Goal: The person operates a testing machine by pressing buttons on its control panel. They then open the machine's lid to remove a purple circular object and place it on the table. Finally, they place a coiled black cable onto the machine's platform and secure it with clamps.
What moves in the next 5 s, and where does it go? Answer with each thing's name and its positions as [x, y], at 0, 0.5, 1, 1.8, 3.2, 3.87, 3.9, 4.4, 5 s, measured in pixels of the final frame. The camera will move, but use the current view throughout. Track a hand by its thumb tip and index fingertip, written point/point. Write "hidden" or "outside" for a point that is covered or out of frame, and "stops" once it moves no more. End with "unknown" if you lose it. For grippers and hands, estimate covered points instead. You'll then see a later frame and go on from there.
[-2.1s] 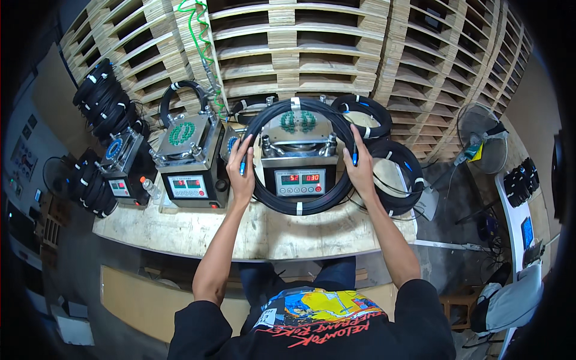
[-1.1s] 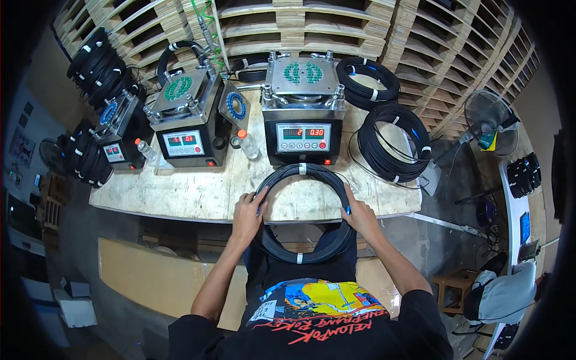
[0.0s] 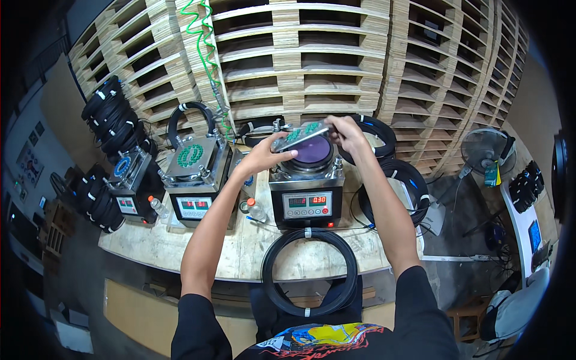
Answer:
square metal plate with green sockets: [301, 136] [275, 119] [277, 120] [277, 120] [271, 118] stops
metal air gun with green hose: [221, 112] [221, 112] [221, 112] [213, 97] [337, 121] [313, 132] [313, 132] [300, 128] [305, 120]
left hand: [294, 152]/[284, 139] [270, 141]/[266, 143] [242, 137]/[247, 129] [221, 82]/[222, 76] [271, 142]/[264, 132] [270, 150]/[256, 133] stops
right hand: [322, 121]/[325, 126] [285, 105]/[288, 97] [332, 142]/[331, 128] [332, 139]/[331, 125] [329, 125]/[320, 113] [306, 136]/[302, 123] [309, 135]/[305, 122] [294, 135]/[291, 120] [297, 118]/[297, 108]

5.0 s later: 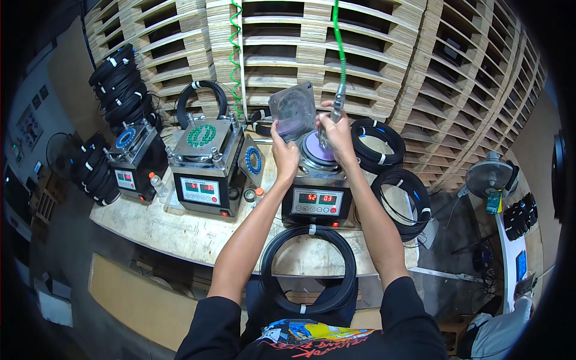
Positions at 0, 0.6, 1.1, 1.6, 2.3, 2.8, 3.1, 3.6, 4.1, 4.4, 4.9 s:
metal air gun with green hose: [332, 118] [355, 114] [380, 131] [377, 129] [348, 131] [373, 124] [387, 129] [382, 127] [339, 134] [262, 94] [233, 82]
purple polishing disc: [320, 147] [320, 147] [330, 146] [331, 140] [306, 111] [323, 143] stops
left hand: [290, 145]/[276, 120] [297, 140]/[288, 116] [311, 157]/[323, 141] [313, 153]/[328, 149] [297, 122]/[296, 102] [315, 156]/[324, 148] [319, 158]/[328, 152] [322, 155]/[331, 147] [309, 117]/[320, 104] [259, 67]/[262, 59] [241, 61]/[240, 59]
right hand: [323, 114]/[324, 104] [346, 101]/[347, 92] [365, 125]/[366, 112] [361, 124]/[362, 113] [333, 125]/[337, 116] [357, 120]/[365, 112] [370, 125]/[377, 113] [363, 123]/[369, 112] [337, 123]/[323, 131] [346, 136]/[343, 128] [356, 144]/[350, 134]

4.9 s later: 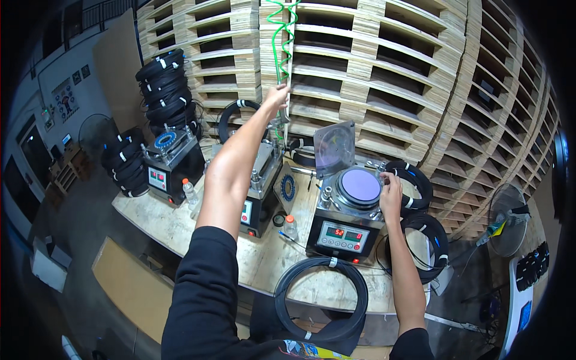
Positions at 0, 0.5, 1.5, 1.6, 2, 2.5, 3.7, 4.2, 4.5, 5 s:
square metal plate with green sockets: [335, 148] [335, 148] [335, 148] [335, 148] [337, 144] [337, 145] [335, 147] [335, 147] [334, 145] [363, 157]
metal air gun with green hose: [283, 110] [295, 131] stops
clear bottle with orange cap: [290, 228] [290, 228] [368, 158] [382, 163] [384, 179] [378, 157] [293, 188] [289, 221] [293, 224] [293, 224]
left hand: [291, 89]/[289, 87] [305, 194]/[305, 175] [371, 166]/[361, 149] [372, 162]/[365, 146] [330, 159]/[325, 146] [330, 170]/[329, 151] [296, 188]/[287, 180] [297, 217]/[286, 203] [324, 165]/[321, 157] [333, 167]/[344, 153]
right hand: [389, 186]/[384, 176] [388, 184]/[384, 172] [359, 174]/[371, 153] [369, 174]/[378, 155] [380, 177]/[376, 171] [370, 158]/[366, 154] [377, 177]/[378, 159] [381, 180]/[381, 167] [380, 181]/[380, 168] [372, 153]/[370, 152]

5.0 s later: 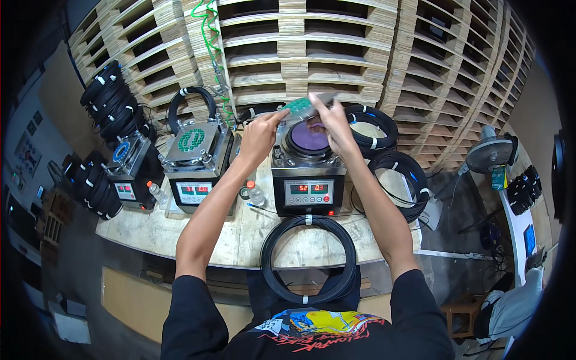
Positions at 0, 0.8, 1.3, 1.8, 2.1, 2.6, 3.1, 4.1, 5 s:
coiled black cable with blue connectors: [308, 259] [308, 259] [308, 259] [308, 259] [308, 259] [308, 259] [308, 259] [262, 254] [185, 170]
square metal plate with green sockets: [304, 107] [307, 127] [307, 133] stops
left hand: [277, 126]/[284, 109] [282, 131]/[279, 120] [281, 137]/[278, 132] [294, 156]/[278, 118] [305, 130]/[294, 97] [290, 121]/[288, 101] [271, 201]/[265, 194] [225, 243]/[216, 234] [165, 165]/[163, 150]
right hand: [312, 101]/[312, 101] [328, 127]/[331, 113] [330, 135]/[334, 126] [327, 158]/[334, 127] [320, 126]/[323, 106] [320, 114]/[317, 102] [352, 193]/[352, 189] [299, 232]/[297, 214] [227, 157]/[228, 135]

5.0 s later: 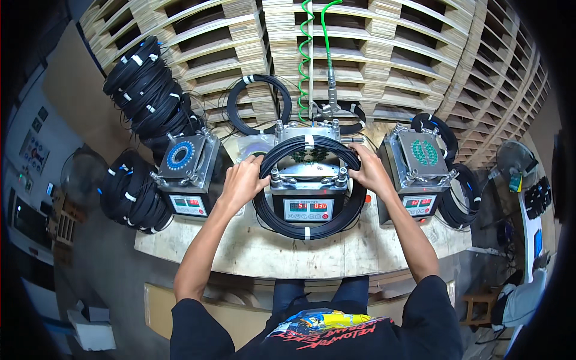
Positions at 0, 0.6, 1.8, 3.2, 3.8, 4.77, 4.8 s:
left hand: [268, 177]/[261, 156] [267, 179]/[268, 153] [218, 152]/[226, 140] [289, 130]/[289, 122] [293, 130]/[296, 124] [297, 135]/[297, 129] [298, 135]/[298, 129]
right hand: [351, 170]/[351, 145] [346, 177]/[350, 150] [397, 166]/[393, 160] [323, 131]/[323, 130] [319, 135]/[316, 131] stops

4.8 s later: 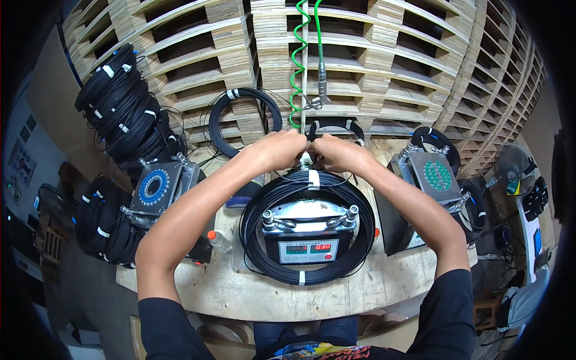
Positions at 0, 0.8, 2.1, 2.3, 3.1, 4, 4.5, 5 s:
left hand: [294, 164]/[294, 156] [308, 148]/[301, 155] [290, 158]/[306, 151] [290, 158]/[306, 151] [293, 153]/[303, 149] [262, 139]/[264, 144] [260, 139]/[253, 130] [263, 176]/[264, 165]
right hand: [319, 166]/[317, 159] [316, 165]/[313, 156] [346, 141]/[342, 129] [343, 137]/[339, 131] [340, 135]/[334, 127] [360, 174]/[357, 160] [362, 177]/[359, 166] [364, 175]/[361, 164]

